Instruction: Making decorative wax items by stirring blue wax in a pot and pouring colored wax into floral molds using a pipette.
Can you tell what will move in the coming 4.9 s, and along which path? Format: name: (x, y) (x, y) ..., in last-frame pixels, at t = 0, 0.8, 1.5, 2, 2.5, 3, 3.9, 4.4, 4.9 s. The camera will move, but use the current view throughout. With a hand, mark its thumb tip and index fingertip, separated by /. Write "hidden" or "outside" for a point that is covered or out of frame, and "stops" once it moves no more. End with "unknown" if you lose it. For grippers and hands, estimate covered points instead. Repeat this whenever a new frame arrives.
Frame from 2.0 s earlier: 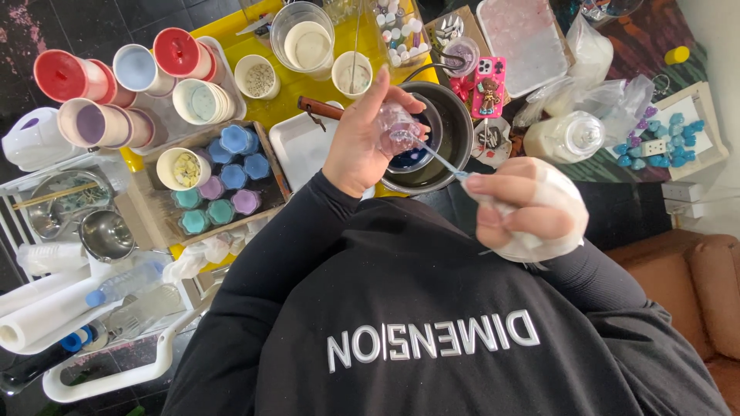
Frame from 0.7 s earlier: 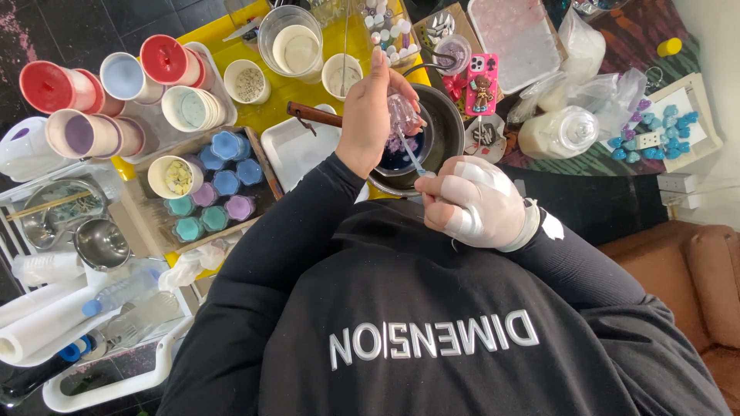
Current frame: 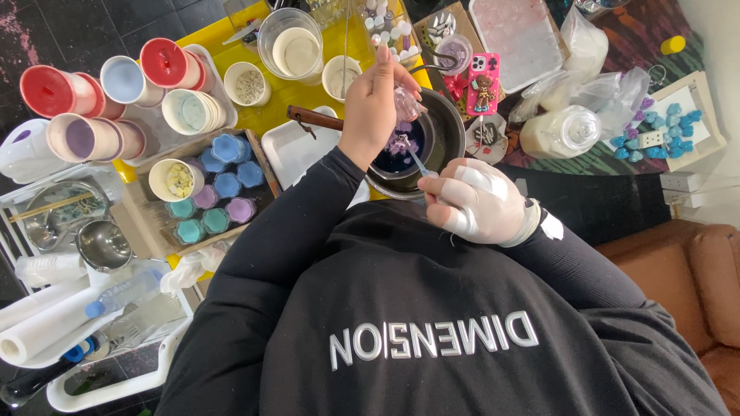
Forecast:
small clear glass jar: (405, 105) (396, 116) (399, 110) (390, 114) (392, 112) (391, 116) (389, 108) (408, 118) (407, 104)
thin metal spatula with white handle: (425, 173) (428, 161) (446, 160) (445, 167) (432, 144) (448, 151) (444, 166) (441, 171) (468, 159)
left hand: (382, 53)/(411, 90) (361, 60)/(400, 94) (363, 57)/(402, 91) (351, 62)/(393, 94) (346, 62)/(396, 89) (346, 64)/(393, 91) (349, 56)/(391, 85) (388, 68)/(417, 99) (396, 83)/(411, 75)
right hand: (432, 206)/(434, 205) (430, 178)/(445, 186) (458, 173)/(472, 186) (457, 180)/(482, 192) (441, 158)/(457, 170) (458, 160)/(481, 175) (455, 178)/(477, 186) (454, 184)/(469, 193) (488, 169)/(512, 182)

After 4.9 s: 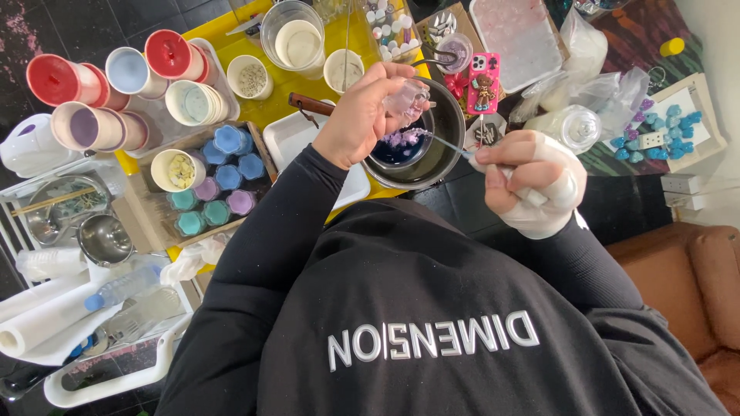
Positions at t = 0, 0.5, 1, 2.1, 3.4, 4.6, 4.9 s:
thin metal spatula with white handle: (467, 155) (465, 163) (463, 150) (462, 148) (443, 147) (444, 157) (436, 135)
left hand: (396, 80)/(411, 71) (399, 80)/(411, 78) (400, 81)/(411, 76) (379, 68)/(402, 59) (391, 56)/(430, 88) (390, 54)/(416, 86) (377, 55)/(407, 85)
right hand: (487, 166)/(511, 178) (484, 169)/(506, 182) (482, 160)/(507, 169) (478, 151)/(508, 158) (451, 166)/(462, 179) (450, 175)/(459, 187) (442, 146)/(451, 162)

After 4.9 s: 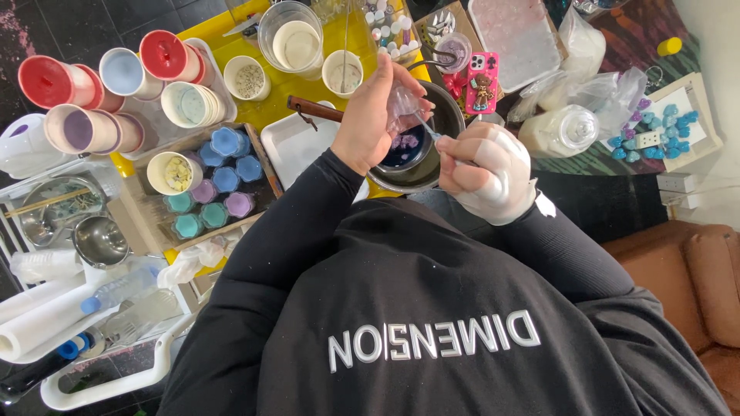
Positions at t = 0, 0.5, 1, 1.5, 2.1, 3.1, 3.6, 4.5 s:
thin metal spatula with white handle: (437, 138) (442, 161) (445, 144) (456, 160) (442, 151) (445, 163) (463, 150) (446, 140)
left hand: (377, 57)/(408, 87) (374, 52)/(397, 84) (369, 58)/(395, 86) (366, 61)/(393, 88) (373, 61)/(404, 94) (372, 61)/(402, 90) (396, 69)/(423, 66) (410, 80)/(429, 79)
right hand: (443, 148)/(452, 165) (452, 170)/(463, 182) (452, 156)/(467, 170) (465, 170)/(482, 187) (450, 161)/(463, 170) (457, 173)/(472, 183) (481, 163)/(497, 182) (457, 151)/(472, 165)

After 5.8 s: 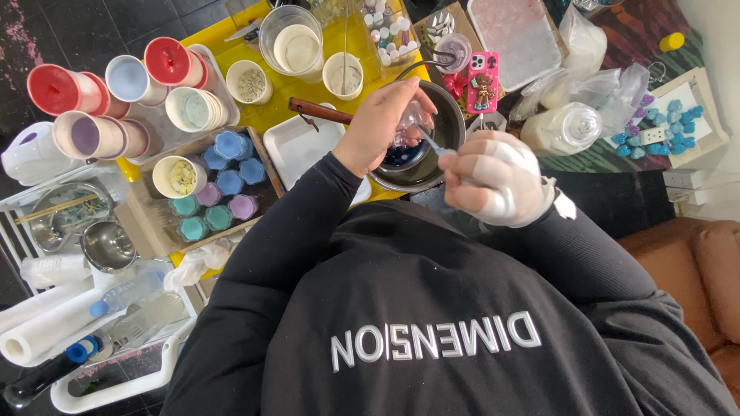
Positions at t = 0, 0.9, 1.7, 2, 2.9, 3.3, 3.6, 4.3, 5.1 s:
small clear glass jar: (413, 122) (412, 110) (405, 106) (395, 99) (399, 117) (402, 114) (403, 114) (395, 106) (399, 106)
thin metal spatula with white handle: (441, 151) (445, 146) (438, 140) (440, 168) (422, 151) (438, 160) (423, 158) (432, 164) (437, 139)
left hand: (409, 80)/(425, 109) (400, 64)/(434, 82) (385, 61)/(413, 81) (371, 57)/(399, 72) (391, 65)/(415, 91) (392, 64)/(417, 90) (389, 64)/(415, 90) (373, 59)/(407, 82) (374, 59)/(411, 79)
right hand: (442, 172)/(449, 188) (450, 158)/(454, 180) (448, 151)/(458, 169) (452, 175)/(460, 190) (427, 178)/(434, 186) (442, 179)/(449, 194) (427, 184)/(434, 190) (440, 175)/(448, 192) (448, 152)/(461, 168)

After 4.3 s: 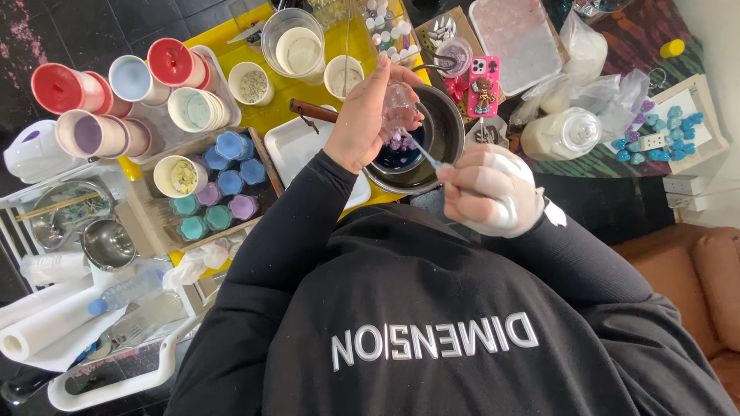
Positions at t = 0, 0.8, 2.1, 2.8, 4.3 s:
thin metal spatula with white handle: (437, 165) (442, 140) (455, 161) (445, 149) (475, 120)
left hand: (379, 61)/(413, 83) (380, 61)/(417, 81) (374, 74)/(404, 81) (394, 81)/(407, 75) (390, 84)/(418, 66)
right hand: (445, 177)/(452, 193) (453, 153)/(466, 170) (466, 169)/(480, 185) (454, 159)/(468, 171) (520, 106)/(535, 99)

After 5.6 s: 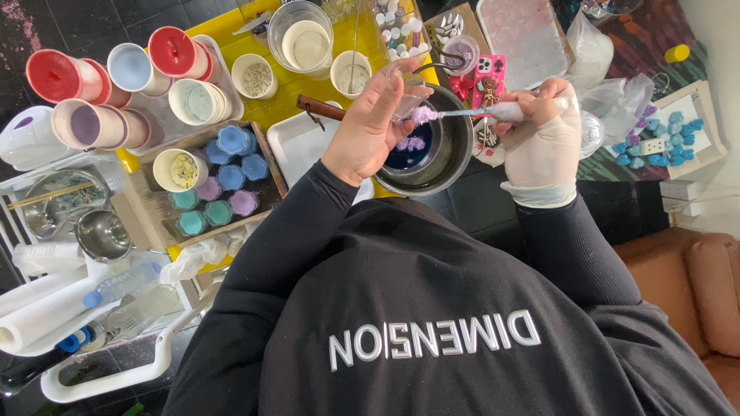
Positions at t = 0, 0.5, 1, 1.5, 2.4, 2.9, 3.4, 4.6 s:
small clear glass jar: (405, 95) (406, 101) (403, 103) (391, 106) (287, 201) (251, 201) (277, 195) (267, 198)
thin metal spatula with white handle: (481, 112) (480, 111) (471, 120) (489, 120) (392, 184) (413, 169) (430, 164) (432, 152)
left hand: (392, 80)/(414, 63) (394, 87)/(419, 71) (387, 88)/(414, 71) (369, 88)/(401, 77) (304, 211)/(275, 185) (268, 211)/(238, 190) (283, 204)/(268, 185) (256, 216)/(224, 206)
right hand: (529, 103)/(547, 91) (530, 98)/(549, 88) (519, 103)/(535, 94) (539, 103)/(556, 98) (402, 200)/(401, 197) (416, 174)/(422, 172) (431, 168)/(443, 169) (447, 164)/(461, 168)

